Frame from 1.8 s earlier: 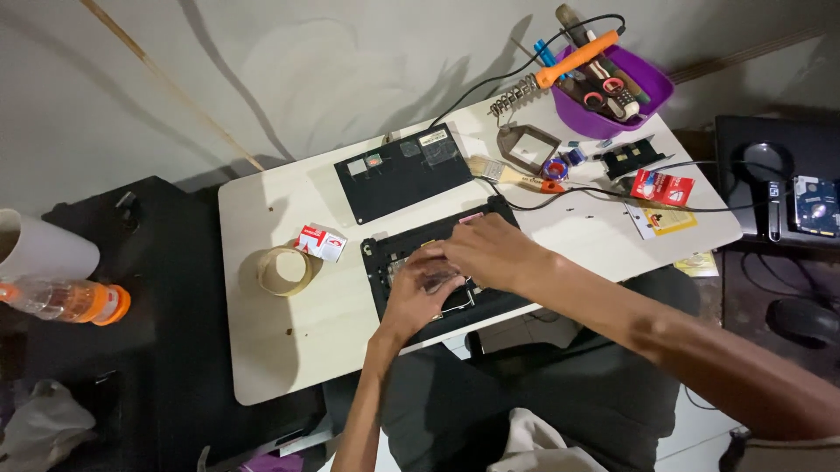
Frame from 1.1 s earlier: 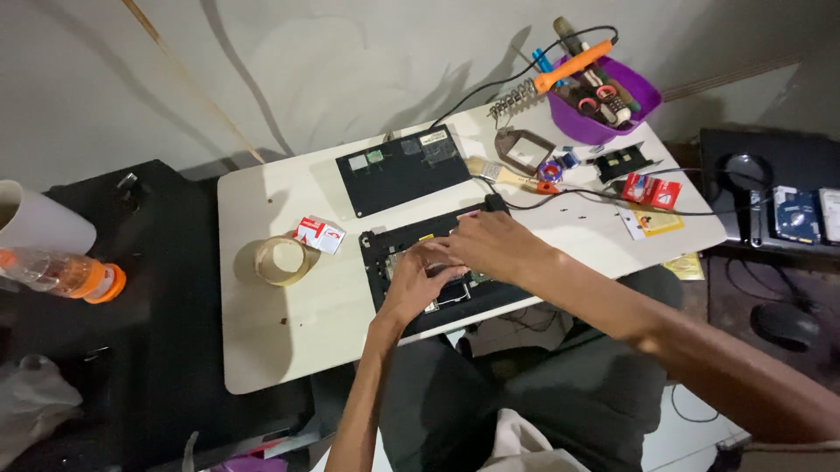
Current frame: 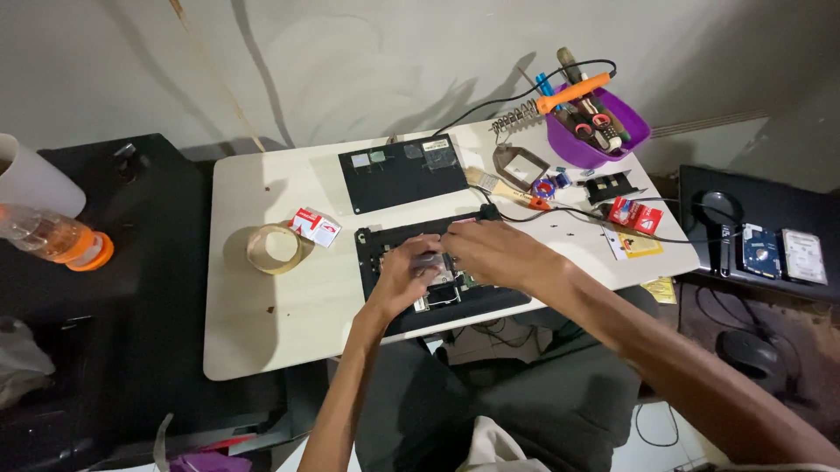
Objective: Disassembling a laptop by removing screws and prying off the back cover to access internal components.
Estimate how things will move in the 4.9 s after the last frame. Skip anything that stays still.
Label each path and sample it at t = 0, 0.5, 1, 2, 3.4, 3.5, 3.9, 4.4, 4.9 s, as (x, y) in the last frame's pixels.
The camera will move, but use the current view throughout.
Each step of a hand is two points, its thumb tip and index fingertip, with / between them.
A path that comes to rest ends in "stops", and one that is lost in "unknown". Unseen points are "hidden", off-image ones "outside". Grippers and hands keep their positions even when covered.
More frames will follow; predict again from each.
black laptop: (441, 273) (441, 273) (440, 273) (441, 268) (446, 269) (447, 269) (445, 269) (436, 266) (422, 232)
small orange-handled screwdriver: hidden hidden hidden hidden (477, 307) (478, 314) (489, 307) (486, 240) (467, 119)
left hand: (440, 266)/(445, 248) (442, 264)/(450, 256) (438, 265)/(449, 260) (457, 316)/(441, 259) (428, 327)/(362, 288) (427, 327)/(362, 288) (421, 319)/(350, 295) (393, 308)/(357, 286) (388, 308)/(350, 290)
right hand: (465, 262)/(455, 251) (463, 265)/(453, 256) (467, 264)/(455, 251) (482, 261)/(482, 258) (475, 319)/(483, 293) (476, 318)/(484, 294) (478, 295)/(504, 286) (479, 246)/(489, 231) (459, 143)/(478, 139)

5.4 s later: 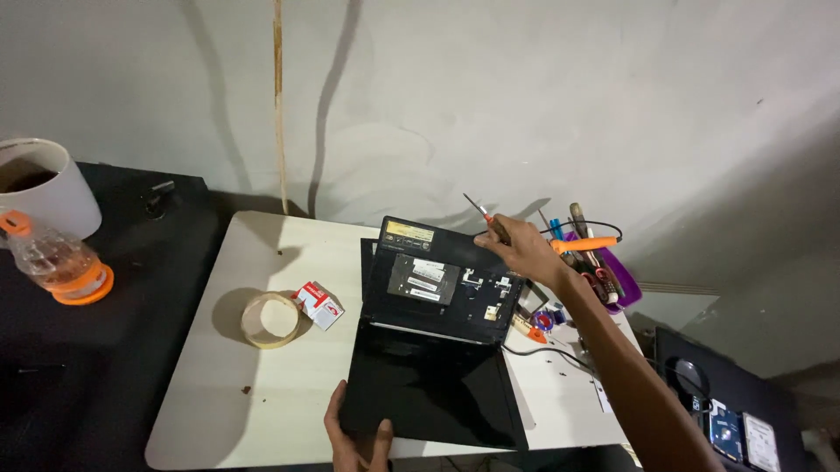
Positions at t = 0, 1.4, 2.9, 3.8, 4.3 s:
black laptop: (433, 330) (437, 333) (436, 336) (437, 341) (436, 363)
small orange-handled screwdriver: (488, 218) (489, 222) (492, 229) (498, 249) (503, 301)
left hand: (388, 419)/(341, 386) (483, 332)/(468, 274) (478, 336)/(465, 282) (483, 347)/(466, 293) (507, 370)/(469, 319)
right hand: (477, 239)/(501, 245) (480, 245)/(497, 247) (481, 249)/(503, 255) (487, 276)/(507, 271) (495, 313)/(511, 309)

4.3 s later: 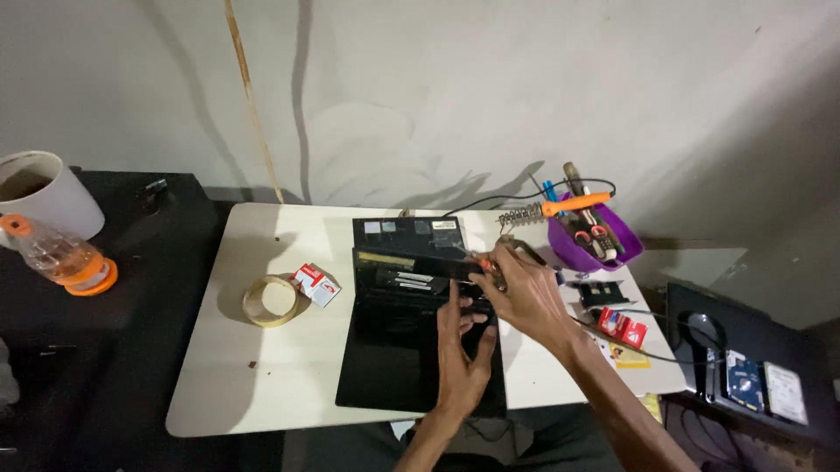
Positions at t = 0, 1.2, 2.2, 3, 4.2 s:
black laptop: (420, 325) (428, 349) stops
small orange-handled screwdriver: (483, 262) (479, 410) (470, 336) (467, 338) (459, 341)
left hand: (487, 327)/(451, 282) (423, 380)/(457, 372) (425, 385)/(419, 390) (426, 387)/(423, 382) (426, 385)/(428, 377)
right hand: (475, 274)/(491, 269) (464, 416)/(484, 405) (480, 336)/(465, 332) (470, 336)/(462, 334) (463, 339)/(461, 339)

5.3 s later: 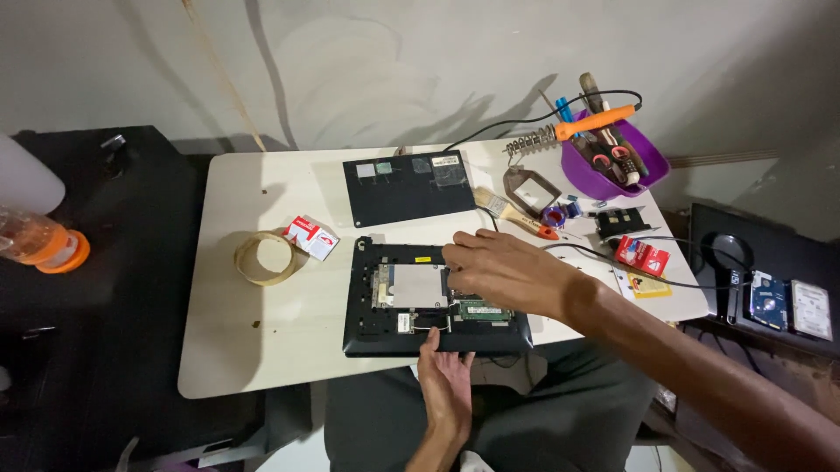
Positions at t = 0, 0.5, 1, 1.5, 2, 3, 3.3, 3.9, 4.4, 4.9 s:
black laptop: (437, 299) (437, 300) (437, 301) (436, 300) (436, 299) (428, 294) (430, 264) (431, 251) stops
small orange-handled screwdriver: (458, 294) (460, 292) (461, 283) (457, 272) (469, 275) (493, 281) (509, 146) (501, 110) (501, 118) (500, 124)
left hand: (432, 337)/(428, 331) (433, 331)/(441, 320) (431, 332)/(438, 321) (447, 345)/(430, 371) (451, 343)/(427, 367) (431, 335)/(435, 301) (429, 325)/(436, 297) (434, 324)/(438, 298) (496, 279)/(451, 226) (479, 253)/(455, 192)
right hand: (475, 282)/(469, 289) (464, 292)/(474, 286) (461, 282)/(483, 273) (464, 278)/(464, 271) (464, 282)/(476, 279) (492, 306)/(491, 275) (492, 204)/(527, 181) (482, 157)/(513, 145) (481, 160)/(514, 150) (483, 161)/(513, 154)

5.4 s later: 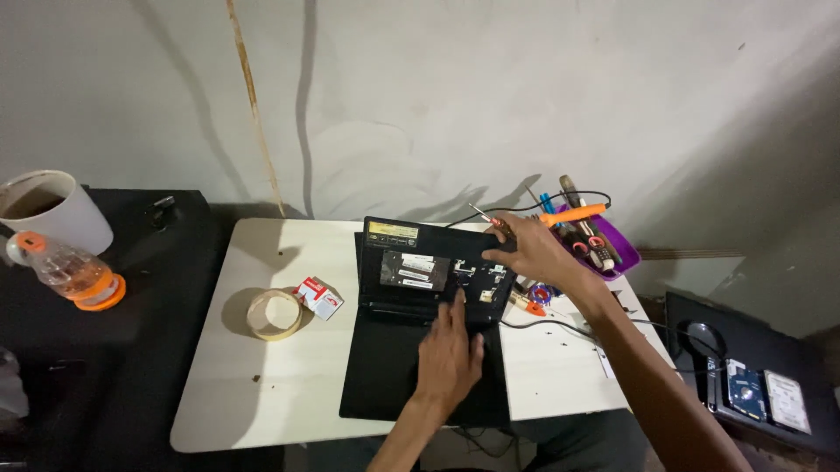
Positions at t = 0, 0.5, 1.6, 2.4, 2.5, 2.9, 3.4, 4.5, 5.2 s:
black laptop: (428, 320) (429, 353) (433, 364) stops
small orange-handled screwdriver: (493, 222) (508, 354) (467, 355) (462, 358) (462, 359) (460, 360) hidden hidden hidden
left hand: (481, 336)/(461, 292) (432, 368)/(444, 340) (428, 393)/(416, 416) (414, 414)/(420, 418) (405, 432)/(429, 429) (418, 396)/(407, 422) (424, 392)/(414, 403) (425, 395)/(422, 391) (423, 391)/(417, 384)
right hand: (481, 255)/(503, 245) (496, 344)/(505, 348) (487, 354)/(470, 344) (476, 359)/(467, 350) (476, 359)/(470, 350) (473, 360)/(467, 351) (463, 355)/(463, 347) (464, 339)/(472, 356) (450, 353)/(460, 355)

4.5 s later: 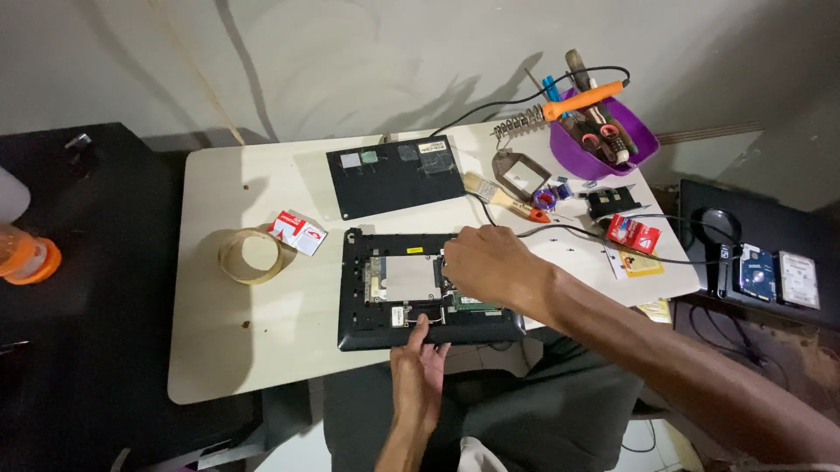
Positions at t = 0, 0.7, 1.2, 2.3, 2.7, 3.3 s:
left hand: (425, 322)/(422, 316) (422, 320)/(416, 311) (422, 320)/(413, 334) (422, 319)/(417, 311) (423, 322)/(426, 314) (423, 320)/(423, 318)
right hand: (461, 262)/(471, 278) (447, 278)/(458, 279) (455, 269)/(458, 278) (460, 271)/(477, 276) (462, 275)/(471, 280) (450, 278)/(466, 275)

